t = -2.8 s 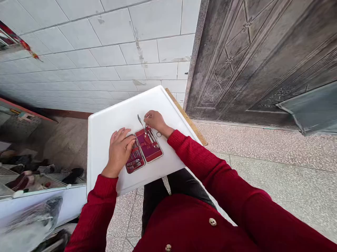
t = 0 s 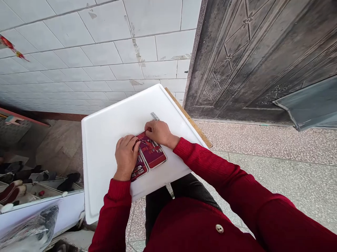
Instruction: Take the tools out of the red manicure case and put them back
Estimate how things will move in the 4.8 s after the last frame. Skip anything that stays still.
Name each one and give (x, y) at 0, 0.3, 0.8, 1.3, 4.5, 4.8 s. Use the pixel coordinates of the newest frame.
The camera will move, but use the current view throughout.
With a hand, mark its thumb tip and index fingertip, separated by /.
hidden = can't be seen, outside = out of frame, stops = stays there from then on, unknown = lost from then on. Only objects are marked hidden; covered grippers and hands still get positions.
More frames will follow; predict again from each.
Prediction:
white plastic tray: (136, 142) (136, 142) (136, 142) (135, 148) (132, 148) (121, 148)
left hand: (139, 141)/(140, 140) (136, 141)/(137, 138) (97, 150)/(95, 146) (88, 160)/(89, 158) (91, 165)/(83, 173) (121, 145)/(125, 141)
right hand: (148, 132)/(145, 133) (149, 126)/(146, 129) (157, 118)/(154, 117) (180, 115)/(180, 114) (175, 116)/(181, 116) (157, 127)/(155, 127)

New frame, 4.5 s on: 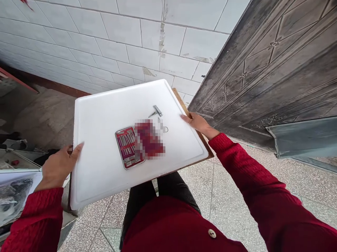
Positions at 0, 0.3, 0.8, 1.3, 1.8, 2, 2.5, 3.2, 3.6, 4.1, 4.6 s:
small metal tweezers: (152, 115) (152, 115) (152, 115) (152, 115) (152, 115) (152, 115) (152, 116) (150, 123) stops
left hand: (83, 144)/(71, 150) (123, 131)/(126, 128) (142, 130)/(144, 133) (144, 129)/(149, 128) (144, 135)/(148, 135) (146, 136)/(149, 136) (145, 138)/(150, 136) (148, 142)/(150, 137) stops
right hand: (180, 116)/(185, 117) (163, 122)/(160, 122) (151, 131)/(149, 134) (150, 132)/(144, 131) (152, 120)/(148, 121) (157, 113)/(151, 114) (153, 114)/(153, 118) (151, 123)/(151, 124) (152, 124)/(151, 127) stops

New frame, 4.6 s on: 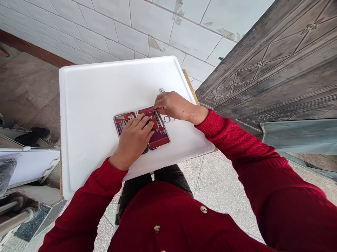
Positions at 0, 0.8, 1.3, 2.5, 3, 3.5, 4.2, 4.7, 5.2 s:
small metal tweezers: (154, 109) (155, 105) (153, 105) hidden (153, 107) (153, 107) (150, 108) (148, 109) (144, 106)
right hand: (157, 110)/(156, 115) (158, 105)/(155, 107) (158, 104)/(155, 105) (152, 110)/(151, 115) (156, 107)/(154, 110) (154, 108)/(154, 110) (153, 108)/(152, 111) (151, 108)/(151, 111) (159, 97)/(157, 98)

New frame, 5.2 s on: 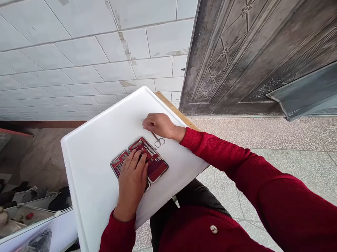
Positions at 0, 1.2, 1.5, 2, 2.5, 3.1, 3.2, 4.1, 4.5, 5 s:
small metal scissors: (158, 140) (158, 140) (158, 140) (158, 140) (158, 140) (157, 142) (157, 140) (158, 139) (160, 147) (163, 170)
large silver nail clipper: hidden (154, 128) (151, 156) (148, 161) (144, 160) stops
left hand: (145, 164)/(147, 155) (123, 162)/(125, 154) (123, 163)/(125, 156) (125, 165)/(128, 158) stops
right hand: (145, 129)/(144, 130) (158, 132)/(160, 129) (159, 162)/(159, 160) (153, 171)/(154, 165) (148, 167)/(149, 162) (160, 143)/(162, 140) (162, 140)/(164, 137) (162, 143)/(163, 136) (165, 151)/(168, 149) (170, 174)/(173, 172)

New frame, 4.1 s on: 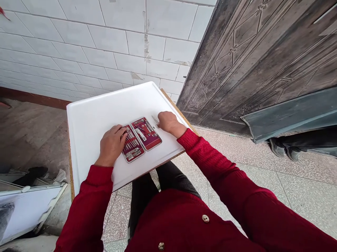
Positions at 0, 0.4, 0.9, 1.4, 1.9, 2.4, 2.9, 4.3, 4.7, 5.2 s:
small metal scissors: (156, 122) (157, 127) (156, 144) (149, 141) stops
pair of silver nail clippers: (134, 153) (134, 153) (134, 153) (134, 153) (134, 153) (134, 153) (134, 153) (120, 149) (104, 158) (106, 156)
left hand: (126, 133)/(128, 130) (126, 134)/(128, 130) (126, 134)/(129, 131) (127, 134)/(130, 131) (126, 134)/(129, 131) (119, 138)/(121, 134) (128, 170)/(128, 162) (130, 173)/(133, 165) stops
right hand: (159, 126)/(159, 122) (160, 132)/(162, 131) (161, 148)/(164, 148) (153, 145)/(156, 143) (156, 137)/(156, 140) (160, 138)/(161, 140) (152, 146)/(149, 146) (127, 148)/(127, 145) (110, 155)/(110, 153) (128, 134)/(128, 136)

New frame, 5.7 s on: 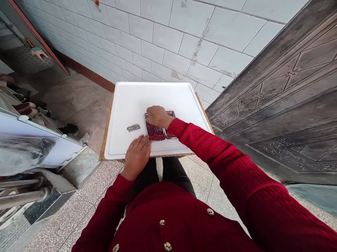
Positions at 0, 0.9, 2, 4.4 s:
thin metal pick: (149, 115) (148, 116) (131, 121) (134, 121)
right hand: (149, 118)/(149, 116) (148, 118)/(150, 121) (134, 121)/(132, 121) (138, 120)/(136, 120)

